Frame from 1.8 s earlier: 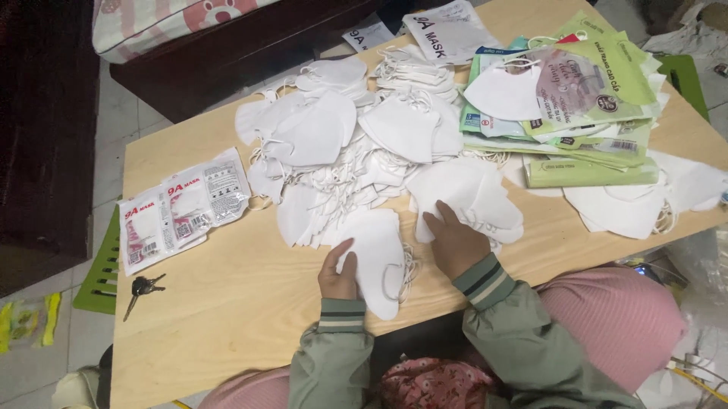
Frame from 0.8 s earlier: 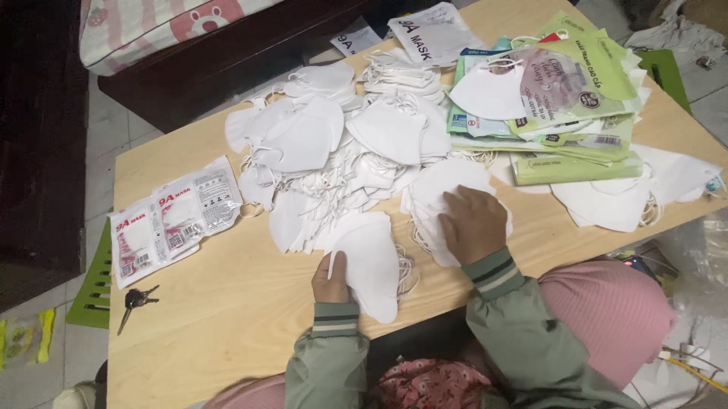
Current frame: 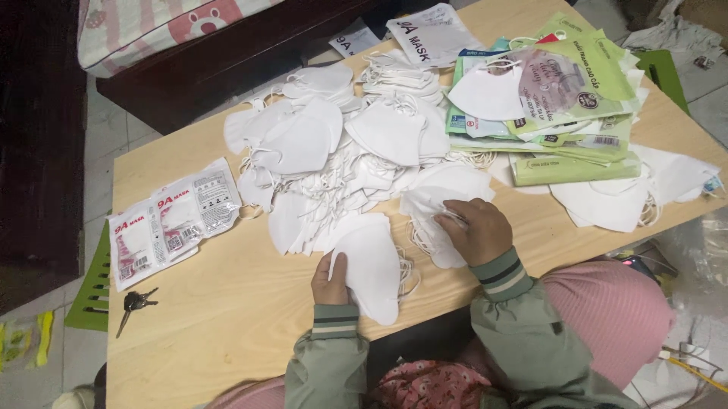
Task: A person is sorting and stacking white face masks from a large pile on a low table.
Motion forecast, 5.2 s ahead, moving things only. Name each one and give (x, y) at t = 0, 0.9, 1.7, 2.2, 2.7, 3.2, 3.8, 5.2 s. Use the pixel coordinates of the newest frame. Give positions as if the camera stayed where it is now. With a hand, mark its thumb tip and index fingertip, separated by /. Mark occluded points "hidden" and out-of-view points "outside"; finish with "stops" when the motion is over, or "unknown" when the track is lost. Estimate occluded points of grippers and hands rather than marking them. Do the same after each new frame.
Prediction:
white face mask: (439, 216) (373, 262) (376, 261) (376, 261) (376, 261) (376, 261) (376, 261) hidden
white face mask: hidden (449, 198) (449, 198) (443, 196) (441, 200) (422, 214) (410, 225) (383, 271)
right hand: (441, 215)/(448, 202) (402, 245)/(393, 245) (427, 222)/(426, 210) (437, 218)/(442, 203) (440, 206)/(442, 204) (438, 207)/(434, 201) (433, 217)/(430, 210) (395, 254)/(396, 223)

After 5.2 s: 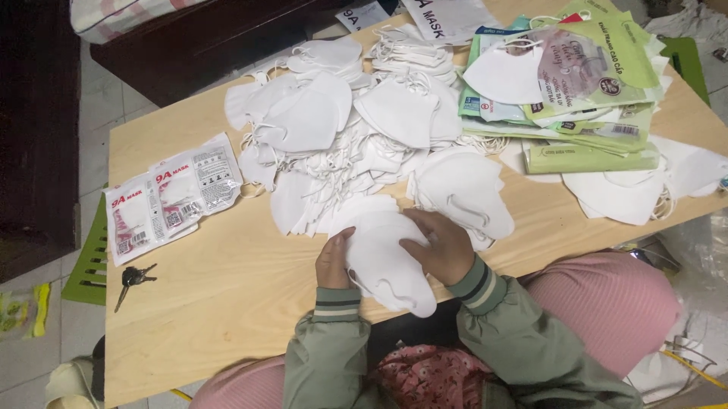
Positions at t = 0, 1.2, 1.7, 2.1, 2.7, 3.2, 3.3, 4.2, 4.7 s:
white face mask: (389, 259) (379, 241) (392, 239) (392, 239) (392, 239) hidden hidden hidden hidden
white face mask: (464, 193) (464, 193) (464, 193) (460, 183) (467, 178) (384, 241) stops
white face mask: hidden hidden hidden hidden hidden (466, 189) (466, 189) (461, 185) (446, 201)
left hand: (336, 237)/(350, 232) (316, 238)/(346, 225) (350, 242)/(346, 228) (350, 242)/(348, 229) (349, 242)/(348, 230) (360, 248)/(354, 233) (346, 242)/(349, 235) stops
right hand: (403, 242)/(405, 210) (385, 258)/(388, 218) (440, 214)/(450, 181) (444, 205)/(450, 187) (482, 181)/(476, 172) (419, 223)/(411, 218) (411, 225)/(404, 212) (448, 209)/(452, 199) (470, 206)/(472, 195)

